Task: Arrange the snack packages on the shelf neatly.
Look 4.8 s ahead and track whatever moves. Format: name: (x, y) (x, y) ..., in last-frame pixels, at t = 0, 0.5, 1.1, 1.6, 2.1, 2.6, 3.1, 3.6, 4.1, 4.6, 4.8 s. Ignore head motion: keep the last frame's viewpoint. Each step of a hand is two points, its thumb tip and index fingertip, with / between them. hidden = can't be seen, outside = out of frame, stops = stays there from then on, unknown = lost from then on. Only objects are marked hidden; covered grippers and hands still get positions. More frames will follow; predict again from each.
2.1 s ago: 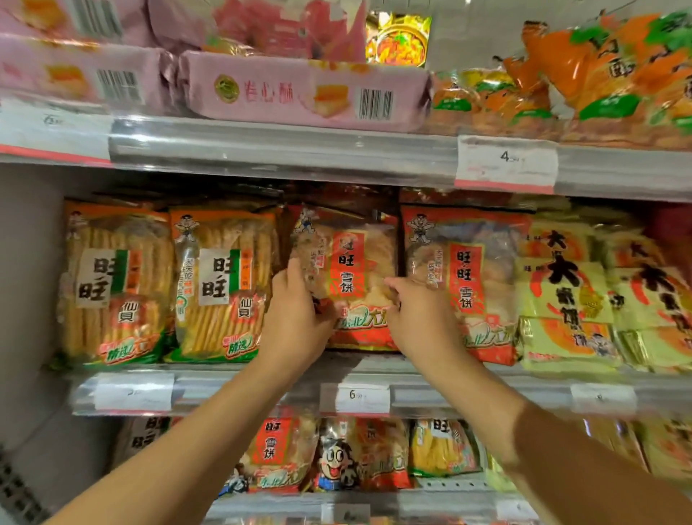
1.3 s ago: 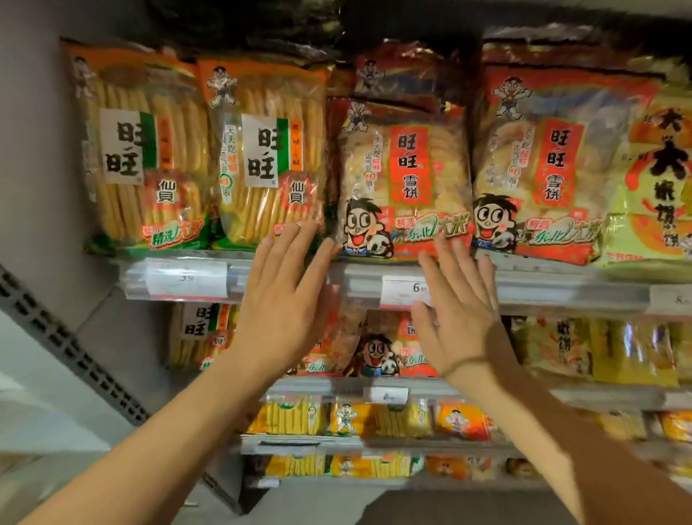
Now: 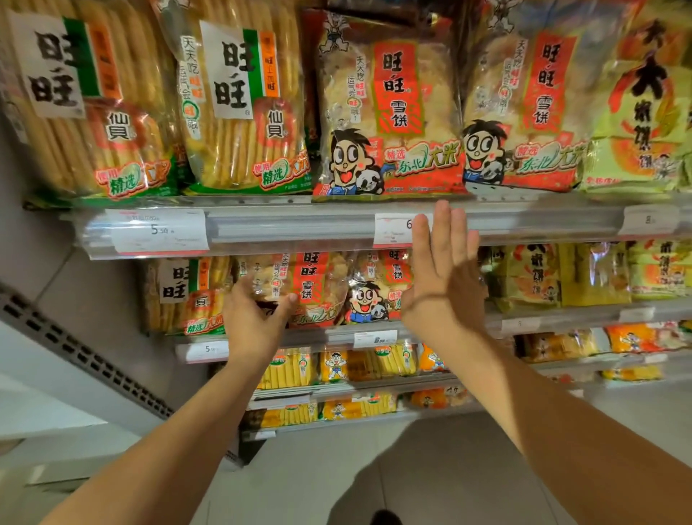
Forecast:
small clear and red snow cracker bag: (299, 287) (360, 330) (536, 329) (571, 296) (462, 273) stops
small senbei rice cracker bag: (465, 272) (465, 272) (465, 272) (478, 273) (352, 306) (337, 323) (368, 329) (329, 321) (284, 281) stops
left hand: (295, 292)/(253, 277) (341, 349)/(325, 347) (493, 286)/(472, 287) (473, 261)/(470, 275) (363, 313)/(322, 304) (347, 335)/(318, 321) (381, 344)/(350, 334) (360, 354)/(307, 320) (264, 300)/(241, 270) (261, 302)/(238, 286) (260, 306)/(239, 286)
right hand: (418, 284)/(431, 213) (388, 372)/(408, 327) (563, 364)/(577, 347) (585, 325)/(596, 304) (491, 270)/(492, 257) (485, 275)/(488, 270) (465, 310)/(472, 271) (321, 348)/(328, 328) (265, 286)/(285, 276) (274, 310)/(290, 285) (272, 310)/(289, 284)

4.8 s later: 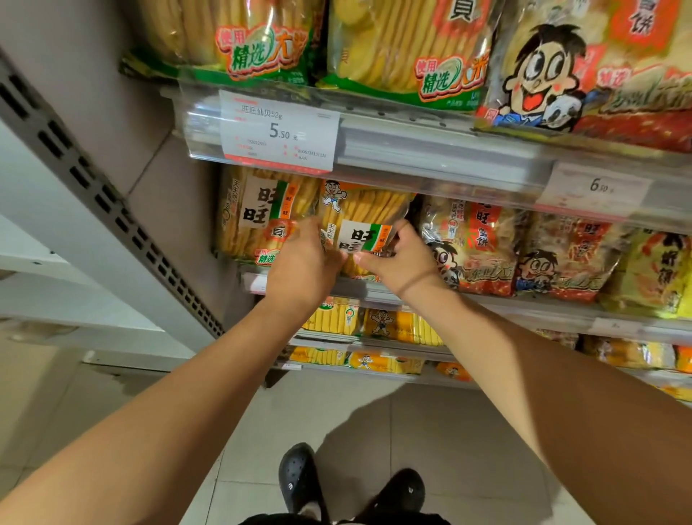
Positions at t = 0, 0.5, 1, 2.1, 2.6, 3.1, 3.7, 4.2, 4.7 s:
yellow rice roll snack bag: outside outside outside outside outside outside (685, 339) outside outside
left hand: (341, 250)/(320, 223) (345, 271)/(356, 224) (556, 354)/(562, 349) outside/(677, 281) outside outside outside/(656, 364) outside outside
right hand: (351, 256)/(372, 231) (394, 279)/(413, 241) (671, 397)/outside outside outside outside outside outside outside

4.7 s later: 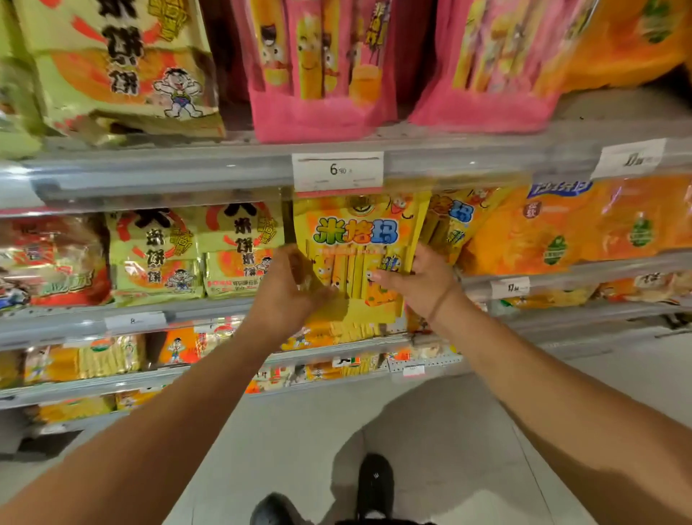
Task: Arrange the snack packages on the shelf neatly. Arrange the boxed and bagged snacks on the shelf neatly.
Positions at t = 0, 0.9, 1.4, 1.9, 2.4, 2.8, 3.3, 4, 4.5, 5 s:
yellow rice roll snack bag: (355, 260) (346, 236) (355, 223) stops
large red-orange snow cracker bag: (195, 344) (195, 344) (195, 344) (195, 344) (195, 344) (195, 344) (195, 344) (207, 321) (208, 329) (190, 429)
left hand: (335, 288)/(308, 260) (320, 248)/(303, 239) (265, 338)/(250, 309) (108, 360)/(86, 314) (96, 344)/(86, 295) (113, 342)/(93, 302) (98, 333)/(87, 300) (199, 348)/(190, 336) (184, 357)/(160, 323) (145, 460)/(138, 444)
right hand: (369, 276)/(381, 250) (364, 250)/(377, 234) (355, 316)/(352, 280) (240, 335)/(226, 288) (200, 350)/(198, 290) (204, 338)/(185, 292) (205, 337)/(195, 309) (232, 339)/(250, 338) (238, 342)/(245, 334) (213, 498)/(230, 459)

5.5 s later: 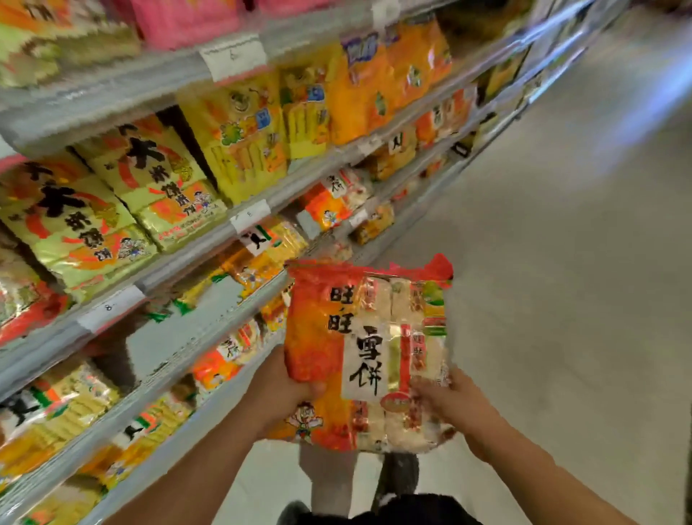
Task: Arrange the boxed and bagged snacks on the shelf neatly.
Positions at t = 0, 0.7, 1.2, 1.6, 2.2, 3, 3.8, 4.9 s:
large red-orange snow cracker bag: (368, 357) (523, 276) (509, 199) (478, 152) (463, 161) (425, 186) (418, 161) (376, 133)
large orange senbei bag: (391, 152) (391, 152) (391, 152) (391, 152) (391, 152) (387, 134) (394, 141) (395, 227)
left hand: (329, 390)/(316, 358) (496, 272)/(468, 258) (489, 197)/(469, 194) (466, 154)/(449, 154) (464, 163)/(450, 170) (386, 154)/(371, 154) (394, 166)/(382, 161) (406, 250)/(396, 249)
right hand: (406, 383)/(409, 370) (573, 295)/(563, 290) (542, 203)/(542, 202) (507, 151)/(507, 144) (489, 149)/(483, 145) (450, 181)/(441, 173) (445, 159)/(435, 151) (404, 135)/(398, 125)

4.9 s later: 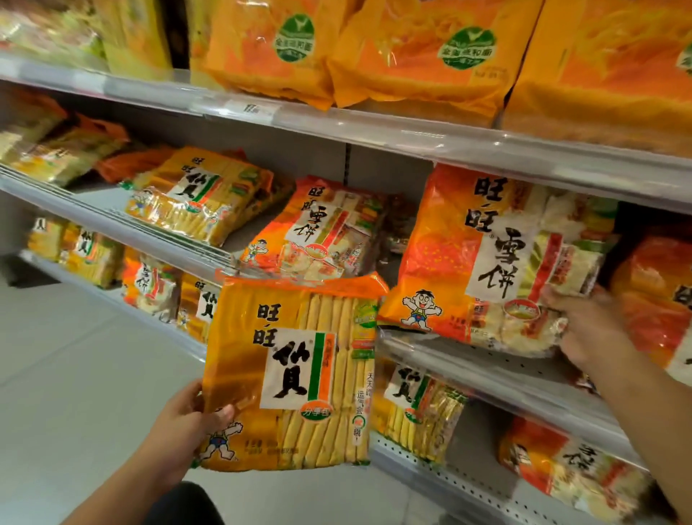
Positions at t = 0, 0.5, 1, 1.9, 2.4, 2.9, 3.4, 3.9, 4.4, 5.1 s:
large red-orange snow cracker bag: (497, 260) (502, 265) (491, 271) (469, 301) (469, 301) (469, 301) (469, 301) (469, 301) (469, 301) hidden
large orange senbei bag: (292, 373) (284, 387) (307, 365) (428, 434) outside outside outside outside outside outside
large orange senbei bag: (416, 409) (416, 409) (416, 409) (416, 394) (416, 390) (414, 400) (393, 397) (131, 371) hidden outside
left hand: (235, 415)/(232, 386) (227, 438)/(222, 405) (248, 412)/(244, 380) (343, 435)/(353, 417) (384, 402)/(373, 379) (387, 394)/(372, 378) (357, 421)/(351, 399) outside/(100, 486) unknown
right hand: (534, 291)/(549, 271) (521, 301)/(544, 284) (512, 309)/(523, 293) (479, 468)/(503, 424) outside outside outside outside/(406, 472) (92, 202)/(135, 187) outside

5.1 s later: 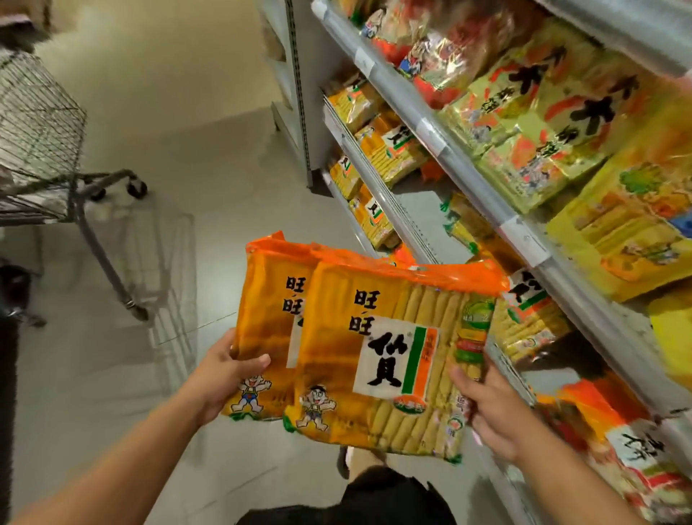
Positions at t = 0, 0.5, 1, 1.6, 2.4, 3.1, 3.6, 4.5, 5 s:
large orange senbei bag: (391, 355) (383, 239) (377, 239) (453, 186) (454, 202) (417, 215) stops
large orange senbei bag: (276, 325) (303, 212) (321, 206) (349, 251) (351, 251) (363, 256) (352, 250) (347, 232) (403, 261)
large red-orange snow cracker bag: (418, 283) (418, 283) (418, 283) (418, 283) (418, 283) (418, 283) (415, 274) (391, 300) (362, 329)
left hand: (272, 361)/(263, 333) (294, 231)/(294, 218) (299, 211)/(303, 200) (325, 245)/(333, 238) (327, 246)/(336, 239) (341, 252)/(350, 245) (329, 247)/(339, 240) (325, 231)/(335, 224) (382, 256)/(393, 249)
right hand: (450, 373)/(451, 346) (418, 247)/(426, 245) (397, 265)/(407, 258) (471, 217)/(461, 210) (464, 221)/(475, 226) (417, 294)/(428, 305) (428, 281)/(436, 286) (405, 316)/(407, 315) (376, 349)/(380, 346)

